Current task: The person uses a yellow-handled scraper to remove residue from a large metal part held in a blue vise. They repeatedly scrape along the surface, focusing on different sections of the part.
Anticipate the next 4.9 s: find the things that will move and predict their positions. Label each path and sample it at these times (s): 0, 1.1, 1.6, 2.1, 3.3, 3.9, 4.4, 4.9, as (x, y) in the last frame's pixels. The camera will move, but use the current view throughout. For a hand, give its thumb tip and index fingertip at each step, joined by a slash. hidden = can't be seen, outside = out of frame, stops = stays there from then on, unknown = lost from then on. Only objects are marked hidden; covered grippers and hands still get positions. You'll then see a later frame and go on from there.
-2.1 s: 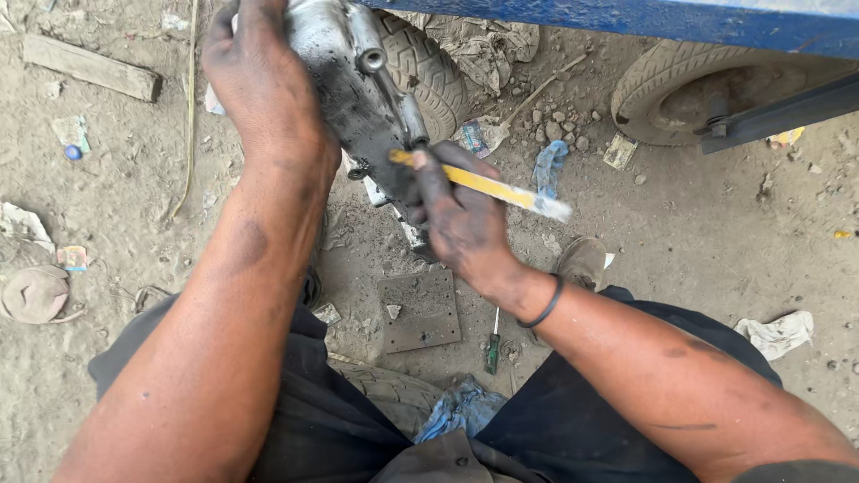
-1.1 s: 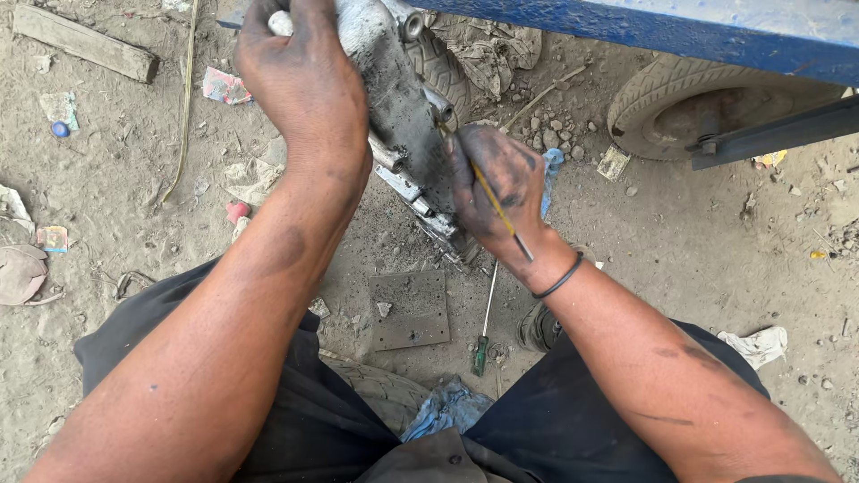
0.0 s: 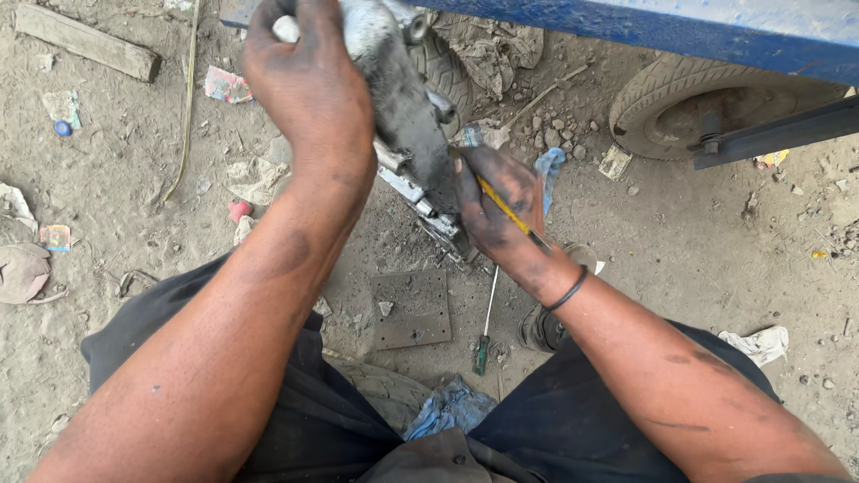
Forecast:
yellow hacksaw blade scraper: (507, 209) (526, 183) (514, 187) (524, 200) (527, 191) (529, 176) (526, 151) (519, 174)
left hand: outside/(335, 11) outside/(336, 3) outside/(353, 17) outside/(356, 18) outside/(360, 19) outside/(355, 3) outside outside
right hand: (462, 154)/(454, 154) (472, 147)/(465, 163) (473, 147)/(472, 155) (474, 152)/(472, 169) (472, 153)/(467, 170) (476, 155)/(471, 167) (470, 153)/(465, 171) (468, 157)/(466, 178)

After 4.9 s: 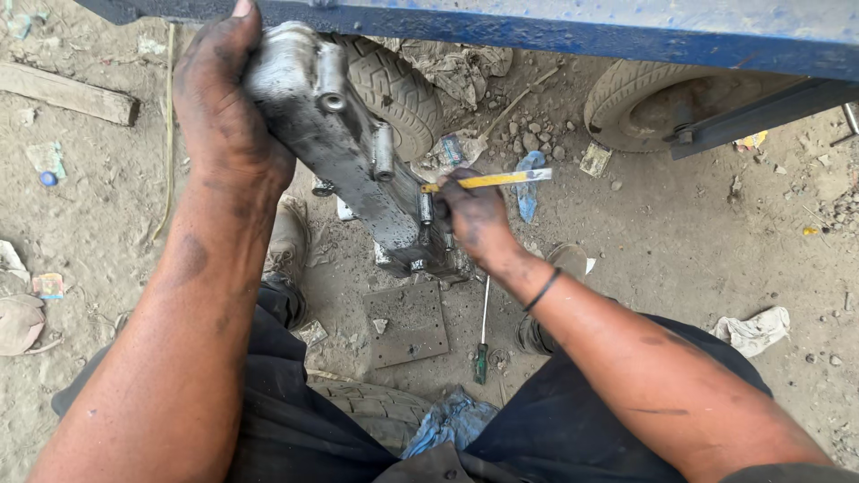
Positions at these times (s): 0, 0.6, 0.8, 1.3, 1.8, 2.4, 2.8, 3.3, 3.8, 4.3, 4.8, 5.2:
greasy silver metal engine casing: (352, 150) (363, 156) (367, 157) (370, 165) (374, 179) (371, 182) (374, 179) (363, 183) (366, 174) (370, 176) (377, 179) (382, 184)
yellow hacksaw blade scraper: (487, 181) (491, 164) (500, 142) (512, 155) (525, 184) (522, 187) (531, 176) (478, 240) (494, 205) (516, 162) (521, 156) (530, 156)
left hand: (238, 2)/(246, 34) (283, 17)/(302, 17) (291, 25)/(304, 13) (298, 29)/(312, 17) (310, 36)/(322, 35) (311, 40)/(323, 29) (310, 38)/(322, 28) (311, 37)/(323, 30) (309, 31)/(321, 28) (308, 36)/(323, 26) (313, 27)/(315, 20) (326, 24)/(342, 21)
right hand: (435, 170)/(437, 189) (426, 141)/(419, 159) (422, 136)/(417, 157) (435, 122)/(424, 145) (416, 161)/(418, 153) (414, 152)/(405, 146) (434, 141)/(415, 143) (397, 197)/(401, 186) (408, 149)/(398, 148) (438, 133)/(418, 134) (435, 128)/(414, 135) (447, 123)/(427, 124)

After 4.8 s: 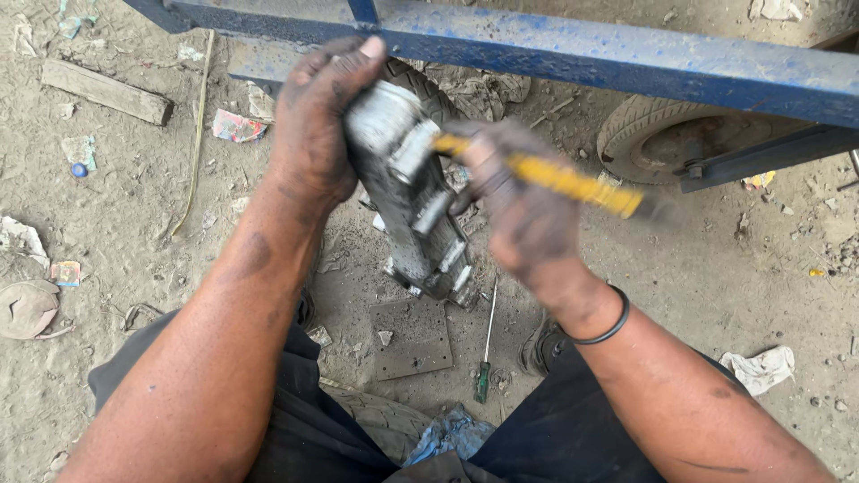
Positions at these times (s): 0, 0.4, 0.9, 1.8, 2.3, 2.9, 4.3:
greasy silver metal engine casing: (409, 189) (415, 194) (411, 176) (410, 183) (412, 177) (398, 172) (388, 170)
yellow hacksaw blade scraper: (553, 177) (561, 178) (576, 159) (543, 195) (535, 177) (520, 183) (506, 198)
left hand: (367, 49)/(367, 41) (381, 47)/(392, 44) (383, 36)/(403, 47) (375, 37)/(391, 40) (366, 37)/(370, 29) (350, 39)/(363, 37) (318, 35)/(333, 37)
right hand: (476, 146)/(454, 151) (486, 143)/(465, 142) (490, 136)/(467, 131) (458, 162)/(449, 158) (471, 160)/(466, 160) (465, 162)/(462, 184) (459, 209)/(459, 228)

